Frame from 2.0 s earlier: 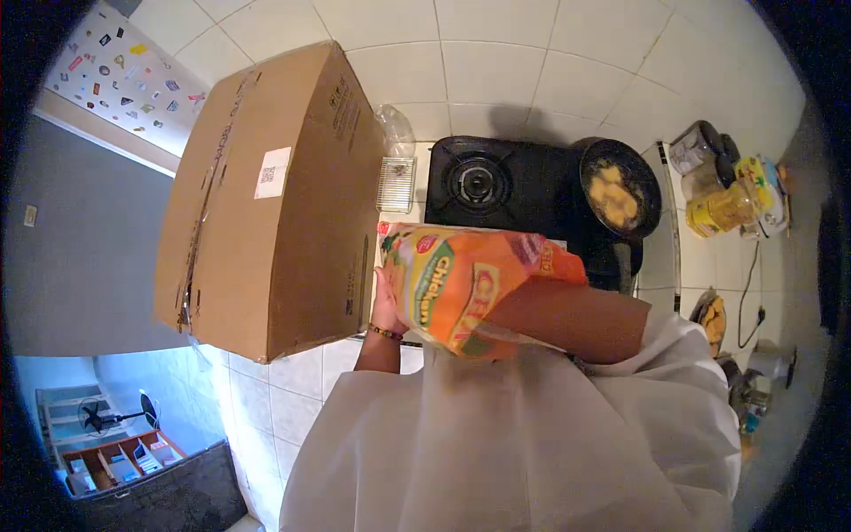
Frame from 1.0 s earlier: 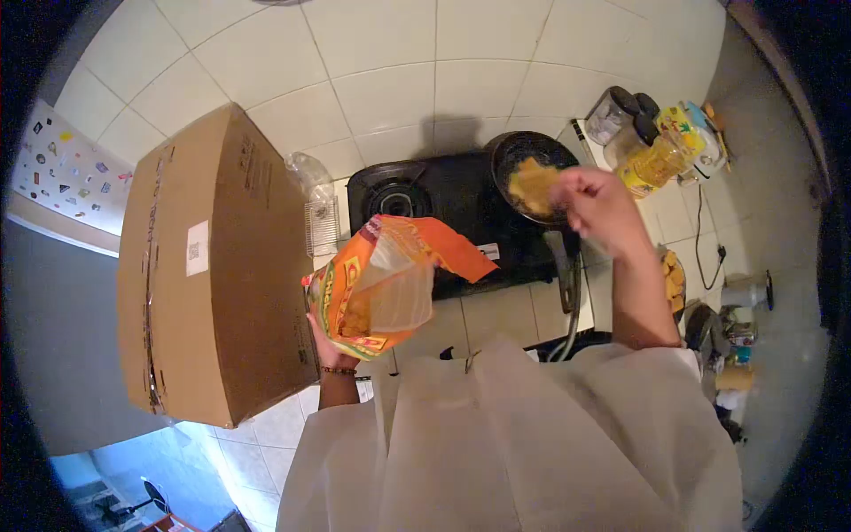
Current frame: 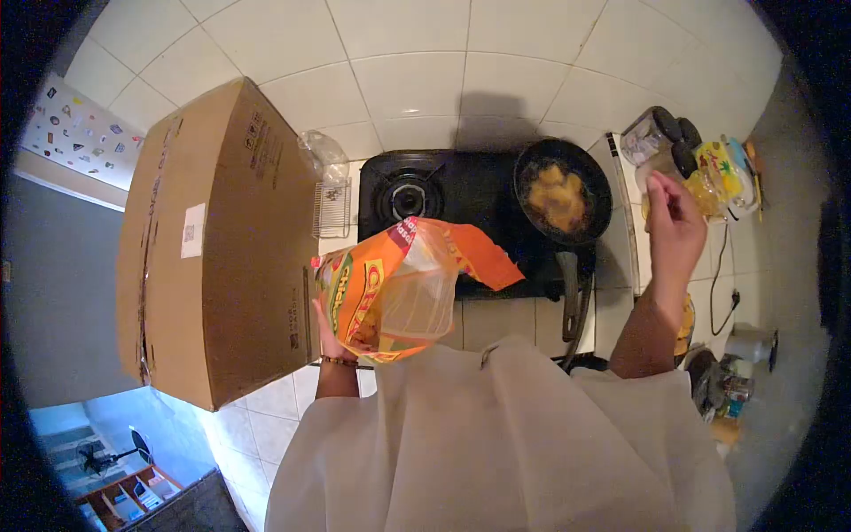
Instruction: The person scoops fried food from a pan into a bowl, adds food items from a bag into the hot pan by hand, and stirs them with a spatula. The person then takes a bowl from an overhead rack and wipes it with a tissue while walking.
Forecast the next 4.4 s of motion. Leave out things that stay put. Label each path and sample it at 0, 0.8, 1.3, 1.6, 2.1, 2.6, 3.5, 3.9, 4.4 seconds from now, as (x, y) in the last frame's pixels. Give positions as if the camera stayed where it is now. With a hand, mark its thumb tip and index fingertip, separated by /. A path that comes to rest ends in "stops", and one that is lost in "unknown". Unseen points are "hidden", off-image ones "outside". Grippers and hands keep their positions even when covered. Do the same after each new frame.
orange chicken nugget bag: (392, 289) (352, 326) (373, 332) (376, 329) (384, 299) (396, 288) (383, 284) (373, 295) (295, 360)
breaded chicken nugget: hidden hidden hidden hidden (378, 320) (492, 263) (577, 207) hidden hidden
left hand: (312, 298)/(337, 277) (293, 330)/(321, 313) (303, 317)/(331, 301) (307, 319)/(326, 301) (313, 307)/(339, 285) (321, 297)/(350, 276) (309, 306)/(333, 286) (311, 296)/(342, 277) (291, 316)/(320, 295)
right hand: (652, 180)/(653, 173) (386, 385)/(368, 361) (335, 324)/(337, 308) (365, 327)/(368, 313) (407, 330)/(412, 316) (523, 266)/(525, 258) (595, 203)/(595, 201) (555, 263)/(554, 240) (380, 349)/(381, 325)

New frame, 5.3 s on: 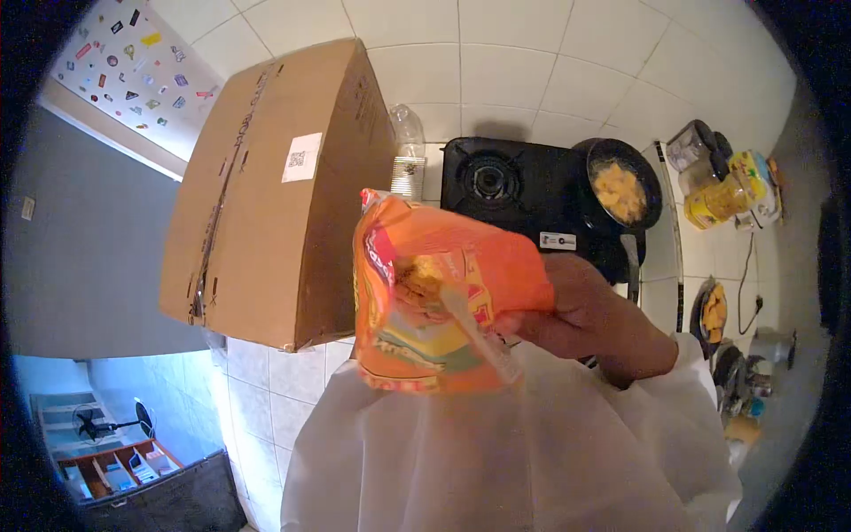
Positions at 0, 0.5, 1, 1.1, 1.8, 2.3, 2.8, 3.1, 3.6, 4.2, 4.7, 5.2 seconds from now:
orange chicken nugget bag: (436, 290) (440, 251) (436, 230) (445, 237) (453, 231) (442, 233) stops
long metal spatula: hidden hidden hidden hidden (729, 402) (729, 402) (729, 402) (723, 402) (724, 402) (754, 383) (716, 277) (662, 221)
right hand: (509, 332)/(489, 309) (480, 267)/(481, 265) (455, 238)/(455, 235) (463, 241)/(466, 240) (472, 252)/(472, 231) (695, 362)/(709, 347) (712, 449)/(722, 443) (706, 444)/(712, 437) (707, 448)/(710, 445) (732, 440)/(736, 434) (731, 345)/(735, 333) (688, 269)/(687, 264)

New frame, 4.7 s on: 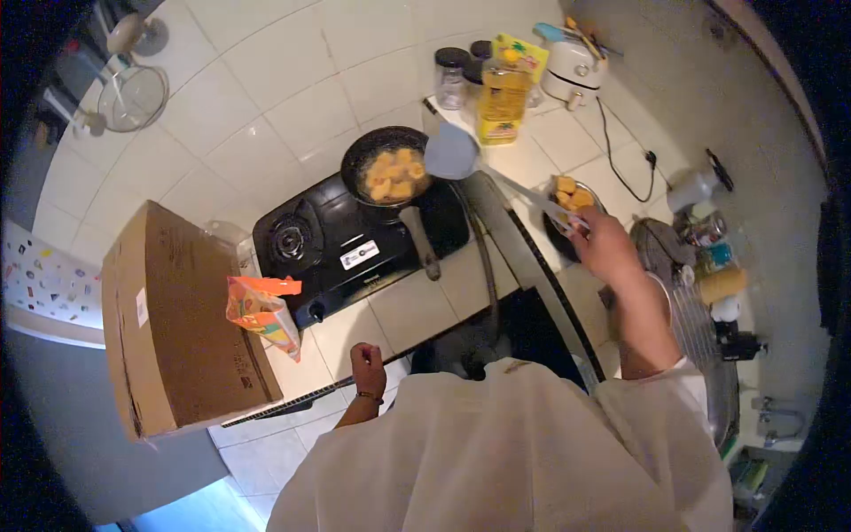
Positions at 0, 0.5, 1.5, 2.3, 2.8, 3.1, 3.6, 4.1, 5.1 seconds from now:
long metal spatula: (504, 181) (417, 176) (396, 168) (407, 163) (414, 156) (420, 154) (428, 156) (418, 157) (409, 155)
left hand: (374, 348)/(369, 347) (338, 331)/(333, 329) (334, 321)/(329, 320) stops
right hand: (579, 235)/(576, 219) (461, 199)/(463, 195) (445, 191)/(441, 179) (451, 188)/(452, 183) (460, 187)/(457, 176) (464, 181)/(463, 172) (470, 186)/(468, 175) (456, 189)/(455, 180) (446, 187)/(445, 175)

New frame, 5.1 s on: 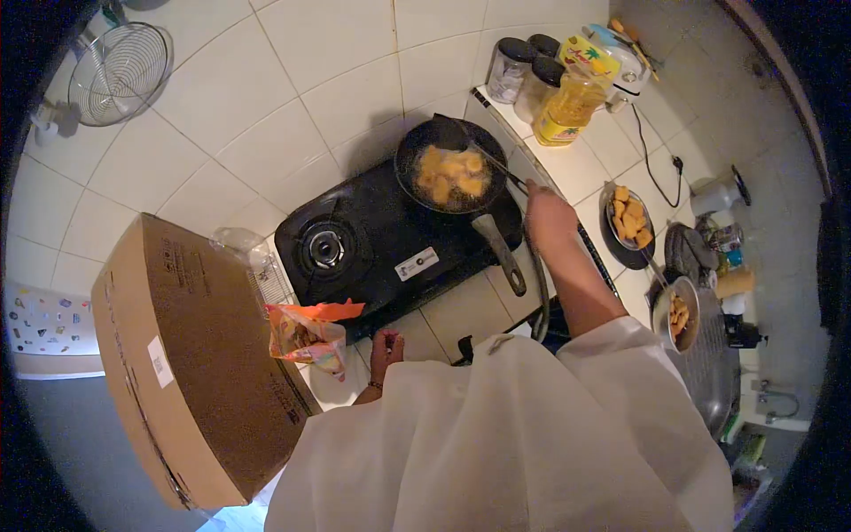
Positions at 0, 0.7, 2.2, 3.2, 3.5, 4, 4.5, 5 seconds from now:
long metal spatula: (488, 158) (503, 164) (703, 290) (691, 285) (690, 284) (693, 285) stops
left hand: (400, 337)/(395, 334) (404, 335)/(400, 334) (545, 356)/(541, 353) (553, 358)/(547, 354) (558, 358)/(551, 355) (564, 358)/(558, 354) (560, 358)/(554, 355) (575, 354)/(570, 351)
right hand: (540, 201)/(534, 185) (559, 230)/(555, 211) (708, 329)/(702, 335) (701, 320)/(697, 320) (701, 319)/(697, 317) (704, 318)/(701, 317) (708, 317)/(706, 316) (742, 375)/(749, 372)

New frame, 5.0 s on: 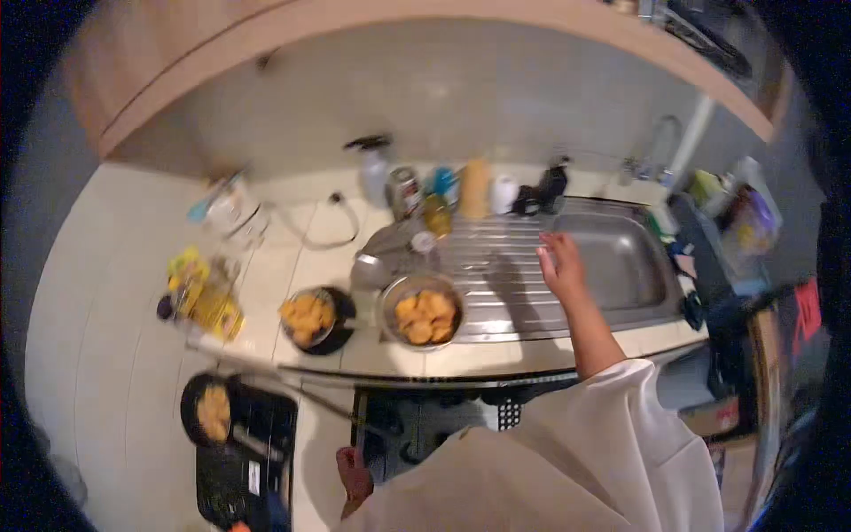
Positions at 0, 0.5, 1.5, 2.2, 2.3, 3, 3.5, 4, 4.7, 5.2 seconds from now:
large black bowl: hidden hidden (691, 11) (684, 3) outside (703, 4) (749, 58) (664, 179) (582, 213) (591, 208)
left hand: (359, 450)/(357, 451) (378, 438)/(373, 435) (581, 306)/(571, 303) (577, 283)/(561, 280) (571, 286)/(556, 282) (560, 279)/(548, 276) (604, 216)/(581, 205) (646, 163)/(648, 158) (569, 238)/(559, 215) (584, 213)/(563, 203)
right hand: (542, 252)/(547, 236) (731, 214)/(749, 190) (749, 54)/(753, 47) outside outside outside unknown

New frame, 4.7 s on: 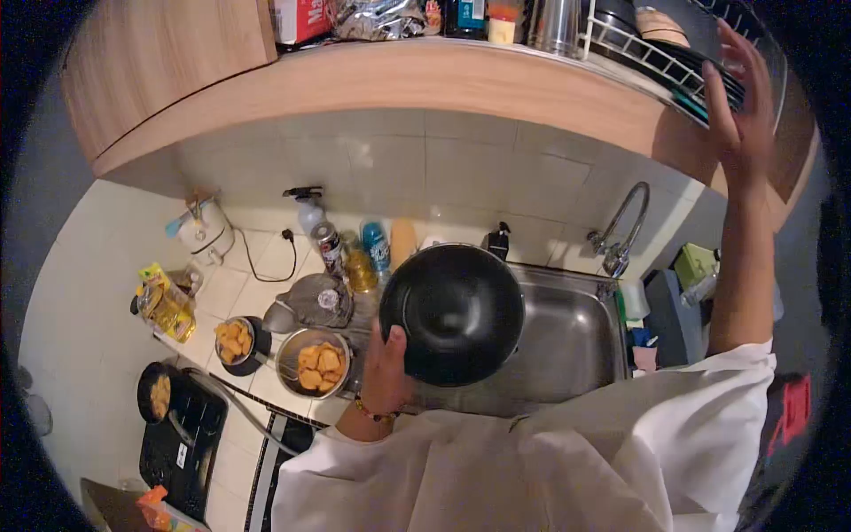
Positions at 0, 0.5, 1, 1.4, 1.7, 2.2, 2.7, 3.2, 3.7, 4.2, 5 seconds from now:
large black bowl: (451, 314) (451, 315) (437, 342) (439, 372) (470, 382) (502, 460) outside outside hidden hidden hidden
left hand: (408, 345)/(401, 318) (402, 331)/(400, 310) (395, 345)/(402, 323) (411, 364)/(427, 352) (460, 372)/(468, 373) (504, 440)/(512, 428) outside unknown
right hand: (713, 62)/(718, 24) (689, 19)/outside (741, 108)/(751, 73) (647, 363)/(659, 343) (587, 427)/(591, 411) outside outside outside outside outside unknown

